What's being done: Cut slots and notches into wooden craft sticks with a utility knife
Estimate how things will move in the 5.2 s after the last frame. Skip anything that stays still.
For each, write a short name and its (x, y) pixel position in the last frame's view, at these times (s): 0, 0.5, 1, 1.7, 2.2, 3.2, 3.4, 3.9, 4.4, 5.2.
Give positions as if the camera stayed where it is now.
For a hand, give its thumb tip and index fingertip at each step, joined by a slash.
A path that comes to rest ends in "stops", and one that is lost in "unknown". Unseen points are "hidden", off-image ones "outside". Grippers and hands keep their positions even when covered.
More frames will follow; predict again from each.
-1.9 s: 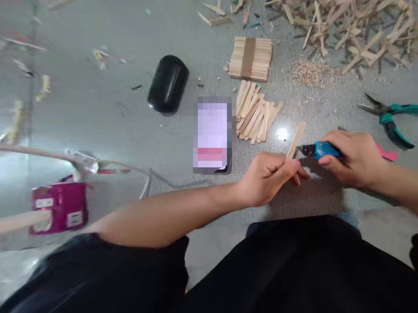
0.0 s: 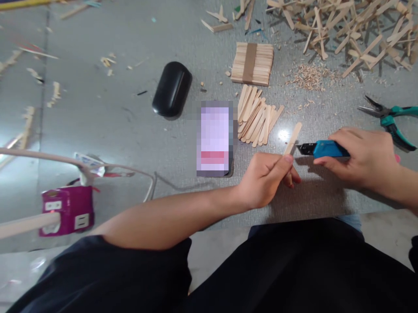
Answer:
blue utility knife: (329, 149) (325, 155) (323, 153) (327, 151) (326, 154) (361, 111) (331, 144) (328, 152) (324, 155) (325, 151)
left hand: (299, 155)/(289, 191) (296, 161)/(289, 192) (296, 164)/(293, 189) (299, 156)/(285, 192) (295, 161)/(283, 193) (301, 162)/(289, 193) (302, 157)/(294, 187) (302, 161)/(298, 185) (304, 166)/(299, 186) (301, 157)/(297, 188)
right hand: (313, 158)/(330, 148) (311, 166)/(326, 158) (308, 163)/(324, 155) (311, 162)/(326, 156) (311, 164)/(330, 160) (341, 122)/(347, 134) (315, 153)/(334, 152) (310, 160)/(329, 158) (305, 164)/(325, 160) (307, 160)/(326, 157)

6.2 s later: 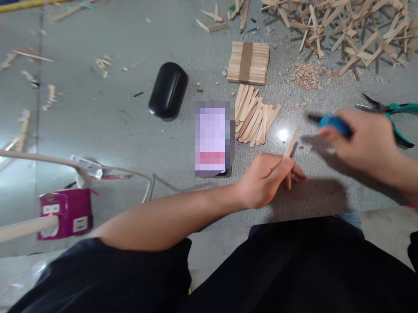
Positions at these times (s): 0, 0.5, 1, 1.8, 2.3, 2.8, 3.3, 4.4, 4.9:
blue utility knife: (337, 125) (322, 152) (321, 146) (328, 134) (322, 142) (322, 148) (347, 117) (358, 104) (379, 102)
wooden craft stick: (289, 149) (288, 147) (286, 143) (284, 141) (286, 141) (287, 143) (288, 145) (293, 152) (295, 154)
left hand: (297, 157)/(287, 193) (294, 156)/(286, 192) (297, 151)/(284, 189) (297, 145)/(281, 186) (297, 148)/(283, 189) (297, 153)/(283, 193) (296, 154)/(281, 193) (294, 162)/(293, 140) (298, 165)/(296, 140)
right hand: (323, 126)/(350, 135) (302, 159)/(324, 157) (301, 156)/(323, 151) (306, 145)/(322, 135) (303, 154)/(321, 147) (303, 160)/(320, 151) (324, 127)/(341, 124) (341, 118)/(351, 89) (399, 96)/(346, 90)

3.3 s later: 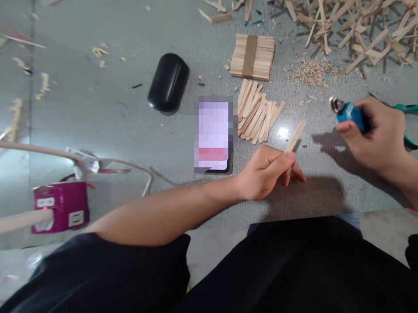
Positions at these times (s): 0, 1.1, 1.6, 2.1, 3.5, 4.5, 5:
blue utility knife: (353, 116) (365, 103) (388, 101) (394, 96) (346, 183) (347, 179) (348, 179)
wooden craft stick: (292, 143) (295, 151) stops
left hand: (301, 153)/(284, 192) (296, 161)/(296, 138) (300, 164)/(299, 138) (309, 186)/(302, 166) (306, 162)/(301, 129) (307, 166)/(301, 132) (303, 161)/(299, 126)
right hand: (329, 125)/(345, 123) (347, 117)/(359, 87) (410, 95)/(353, 88) outside/(361, 78) (315, 177)/(308, 175) (308, 185)/(305, 163) (309, 167)/(321, 170)

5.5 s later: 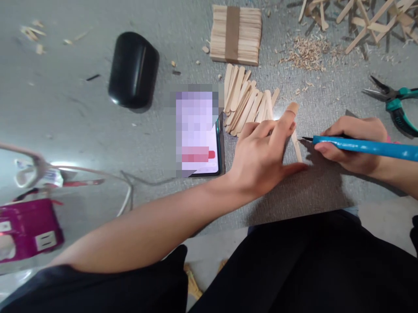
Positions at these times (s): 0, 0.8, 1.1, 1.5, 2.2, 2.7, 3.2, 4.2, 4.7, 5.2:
blue utility knife: (367, 147) (357, 171) (353, 179) (354, 172) (355, 166) (356, 162) (351, 168) (345, 173) (349, 177) (356, 151)
left hand: (302, 159)/(296, 109) (302, 157)/(297, 112) (305, 158)/(298, 112) (299, 158)/(296, 113) (299, 157)/(297, 113) (301, 160)/(295, 114) stops

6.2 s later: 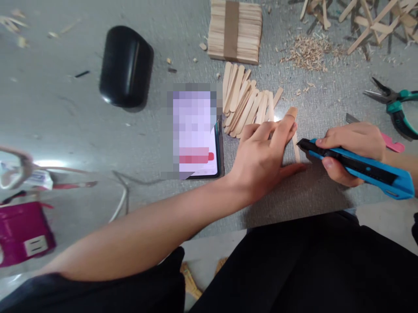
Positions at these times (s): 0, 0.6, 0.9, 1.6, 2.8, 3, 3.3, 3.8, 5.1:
blue utility knife: (358, 167) (367, 148) (400, 153) (315, 177) (319, 165) (327, 164) (342, 173) (347, 167) (325, 160)
wooden craft stick: (295, 144) (295, 145) (295, 155) (302, 154) (305, 159) (307, 157) (310, 161) (308, 154) (237, 78)
left hand: (297, 159)/(295, 118) (297, 164)/(298, 113) (297, 159)/(307, 122) (305, 163)/(304, 161) (304, 168)/(290, 163) (300, 165)/(293, 162) (294, 163)/(293, 164) (287, 156)/(292, 153) (244, 90)/(238, 72)
right hand: (325, 159)/(315, 156) (333, 145)/(324, 139) (356, 150)/(361, 143) (304, 163)/(308, 156) (315, 163)/(316, 156) (322, 155)/(316, 154) (323, 175)/(325, 164) (324, 162)/(320, 157) (313, 156)/(320, 152)

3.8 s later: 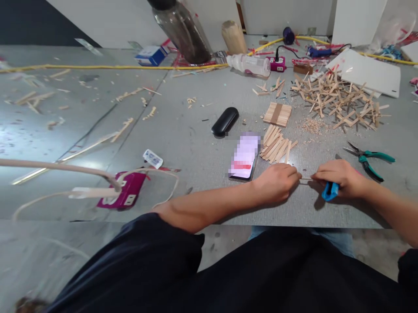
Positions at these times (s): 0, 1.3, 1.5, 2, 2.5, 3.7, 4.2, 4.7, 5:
blue utility knife: (330, 190) (319, 188) (317, 187) (317, 187) (318, 189) (332, 192) (351, 177) (342, 189) (333, 191)
wooden craft stick: (306, 179) (270, 132) hidden hidden hidden hidden hidden hidden hidden
wooden craft stick: hidden hidden hidden (267, 126) (275, 133) (287, 155) (293, 167) (299, 177) (298, 179)
left hand: (292, 180)/(296, 179) (272, 138)/(271, 129) (272, 137)/(272, 128) (265, 131)/(268, 123) (269, 141)/(274, 137) (291, 162)/(293, 153) (300, 190)/(304, 161) (306, 194)/(308, 165) (304, 196)/(307, 163)
right hand: (315, 184)/(313, 182) (309, 181)/(316, 182) (309, 181)/(314, 181) (309, 181)/(313, 179) (309, 182)/(315, 181) (318, 183)/(315, 179) (333, 176)/(323, 173) (318, 184)/(315, 182) (314, 187)/(307, 185)

